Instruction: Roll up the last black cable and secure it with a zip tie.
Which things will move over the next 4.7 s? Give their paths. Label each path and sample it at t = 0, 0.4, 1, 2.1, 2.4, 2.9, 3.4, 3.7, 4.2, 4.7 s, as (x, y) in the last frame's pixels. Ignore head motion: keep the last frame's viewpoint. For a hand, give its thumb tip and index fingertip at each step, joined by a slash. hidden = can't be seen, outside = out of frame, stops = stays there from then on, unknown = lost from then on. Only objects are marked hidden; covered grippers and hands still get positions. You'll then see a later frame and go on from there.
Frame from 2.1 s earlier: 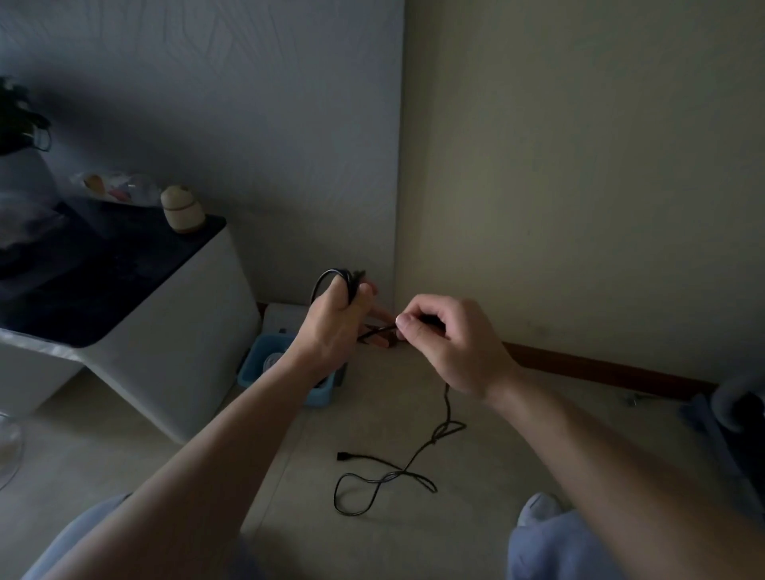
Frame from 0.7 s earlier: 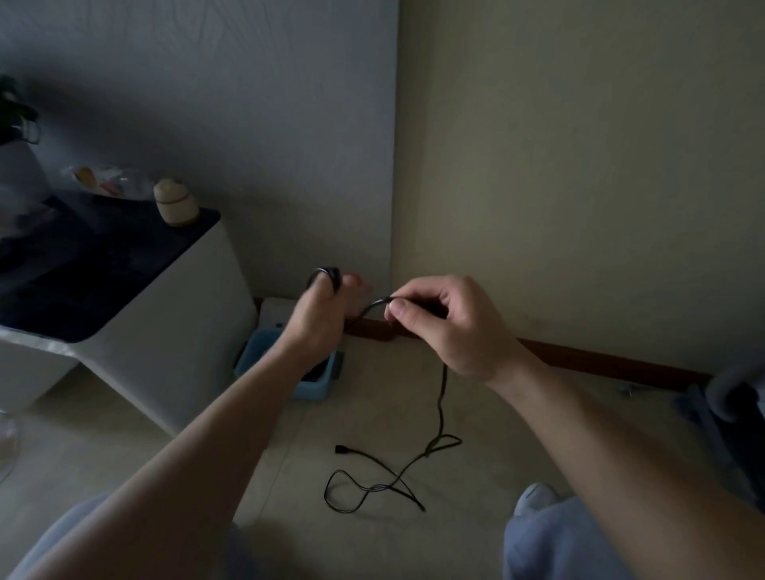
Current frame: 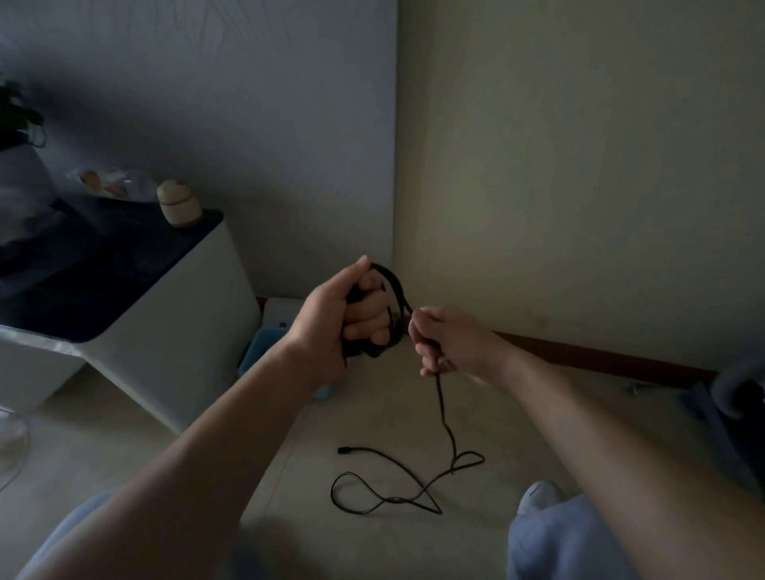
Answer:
black cable: (382, 313) (333, 285) (342, 274) (351, 284) (321, 281) (357, 281) (409, 340) (396, 326) (392, 316) (410, 343)
left hand: (369, 260)/(366, 289) (309, 231)/(312, 253) (363, 275)/(370, 277) (320, 227)/(330, 253) (291, 223)/(308, 242) (378, 285)/(366, 306) (418, 302)/(404, 331) (387, 284)/(372, 310) (375, 272)/(364, 295) (413, 299)/(384, 319)
right hand: (409, 314)/(415, 339) (407, 343)/(412, 374) (368, 340)/(365, 352) (418, 323)/(429, 354) (397, 356)/(410, 381) (385, 332)/(375, 343) (410, 302)/(441, 312) (426, 326)/(423, 304) (425, 315)/(433, 294) (457, 322)/(468, 312)

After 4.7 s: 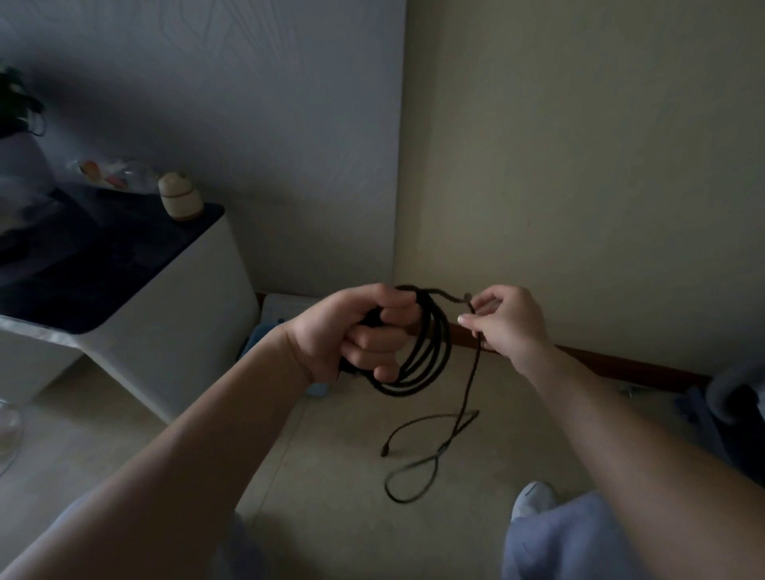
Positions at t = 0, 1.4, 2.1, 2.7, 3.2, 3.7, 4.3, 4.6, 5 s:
black cable: (412, 341) (329, 284) (410, 330) (399, 298) (337, 267) (373, 273) (347, 275) (369, 281) (395, 309)
left hand: (420, 297)/(390, 316) (324, 237)/(330, 239) (424, 304)/(416, 341) (375, 249)/(388, 281) (305, 211)/(329, 234) (339, 220)/(355, 243) (347, 234)/(361, 247) (395, 278)/(374, 301) (430, 315)/(394, 338)
right hand: (458, 321)/(470, 312) (369, 366)/(377, 379) (416, 294)/(449, 297) (432, 297)/(434, 326) (406, 381)/(410, 391) (377, 320)/(375, 338) (354, 337)/(356, 356) (391, 342)/(382, 353) (434, 281)/(395, 323)

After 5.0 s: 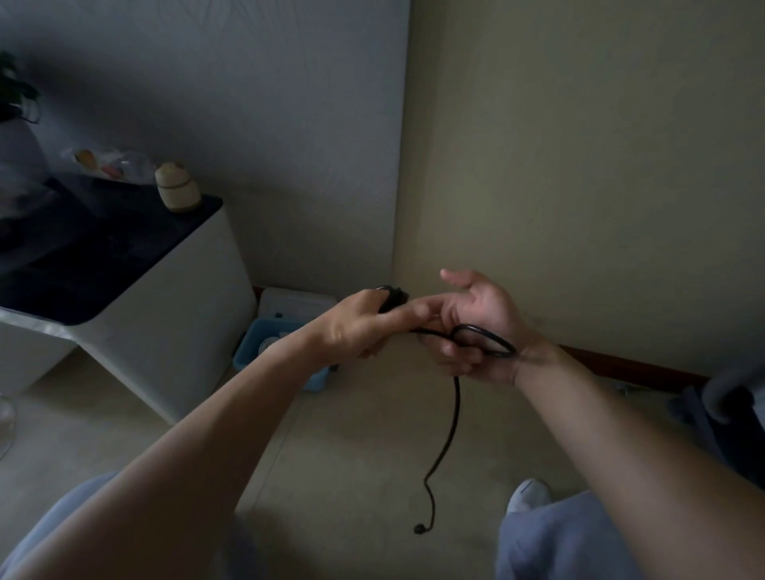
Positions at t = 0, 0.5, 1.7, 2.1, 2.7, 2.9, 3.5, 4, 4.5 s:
black cable: (394, 304) (395, 321) (315, 275) (313, 247) (398, 320) (393, 316) (332, 277) (341, 278) (405, 333)
left hand: (430, 310)/(393, 333) (416, 327)/(398, 350) (283, 214)/(314, 231) (342, 239)/(348, 253) (404, 281)/(411, 336) (396, 272)/(405, 321) (309, 230)/(324, 250) (359, 263)/(371, 295) (434, 305)/(425, 341)
right hand: (435, 276)/(394, 318) (488, 247)/(481, 264) (370, 347)/(357, 353) (374, 336)/(355, 338) (424, 274)/(436, 283) (425, 278)/(428, 300) (395, 343)/(388, 367) (386, 317)/(394, 324) (421, 278)/(458, 283)

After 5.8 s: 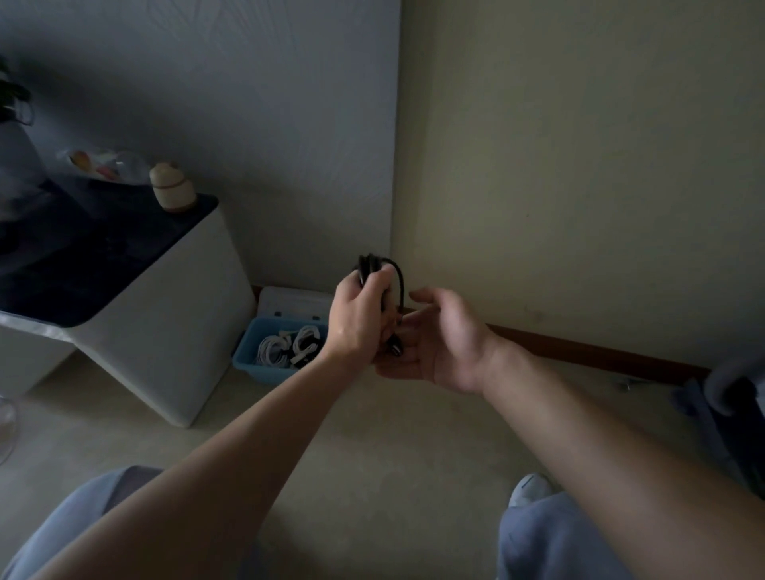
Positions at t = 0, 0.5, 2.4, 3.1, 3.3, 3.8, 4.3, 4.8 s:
black cable: (382, 295) (388, 311) (338, 330) (329, 392) (333, 393) (351, 347) (393, 338) (387, 333)
black cable tie strap: hidden (254, 418) hidden (254, 419) (259, 420) (309, 355) (326, 278) (347, 295)
left hand: (384, 272)/(380, 294) (386, 284)/(397, 293) (262, 381)/(261, 385) (284, 441)/(268, 431) (274, 441)/(270, 441) (317, 346)/(311, 332) (335, 262)/(338, 253) (352, 283)/(355, 274)
right hand: (404, 297)/(379, 330) (383, 291)/(356, 299) (361, 307)/(363, 324) (346, 373)/(346, 385) (349, 374)/(347, 387) (364, 324)/(352, 343) (412, 296)/(414, 318) (419, 295)/(408, 307)

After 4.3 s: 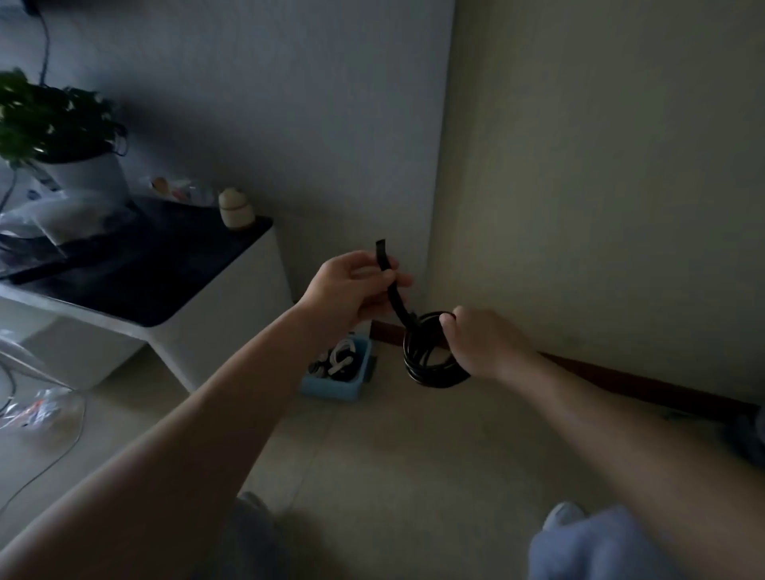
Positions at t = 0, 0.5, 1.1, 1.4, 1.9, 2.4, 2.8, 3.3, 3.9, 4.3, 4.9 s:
black cable: (435, 349) (429, 344) (416, 340) (418, 341) (420, 349) (419, 350) (420, 353) (416, 363) (418, 365) (413, 379) (417, 389)
black cable tie strap: (393, 287) (408, 302) (405, 284) (414, 288) (409, 294) (420, 304) (418, 306) (420, 311) (430, 311) (419, 322) (411, 331)
left hand: (390, 276)/(392, 269) (402, 296)/(406, 288) (410, 290)/(405, 283) (418, 300)/(410, 291) (424, 303)/(408, 304) (406, 339)/(421, 350) (413, 328)/(427, 345) (405, 337)/(424, 348) (399, 334)/(415, 328) (404, 333)/(406, 335) (382, 325)/(402, 325)
right hand: (454, 311)/(455, 331) (461, 310)/(449, 321) (433, 303)/(438, 330) (434, 302)/(436, 330) (418, 318)/(421, 327) (419, 318)/(424, 331) (416, 318)/(416, 331) (411, 324)/(411, 337) (413, 324)/(402, 331) (403, 338)/(394, 344) (398, 351)/(394, 357)

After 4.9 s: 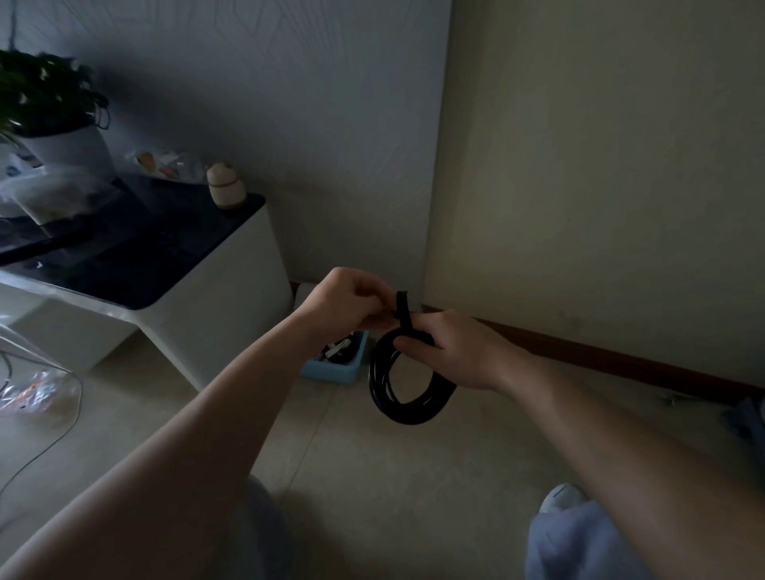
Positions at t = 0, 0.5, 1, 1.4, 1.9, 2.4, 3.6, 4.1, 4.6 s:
black cable: (411, 375) (409, 378) (403, 357) (399, 363) (401, 357) (398, 361) (413, 369) (414, 381) (418, 385)
black cable tie strap: (404, 316) (396, 325) (395, 307) (395, 317) (396, 316) (399, 320) (428, 338) (418, 349) (423, 353)
left hand: (376, 308)/(396, 308) (398, 308)/(397, 310) (399, 298)/(393, 296) (400, 308)/(399, 309) (399, 307)/(387, 325) (407, 334)/(410, 345) (418, 346)/(423, 360) (426, 363)/(426, 376) (429, 365)/(426, 377)
right hand: (392, 336)/(387, 342) (389, 345)/(390, 345) (386, 330)/(405, 294) (381, 337)/(398, 312) (383, 333)/(405, 309) (387, 332)/(402, 311) (403, 367)/(407, 329) (406, 342)/(407, 353) (419, 346)/(405, 373)

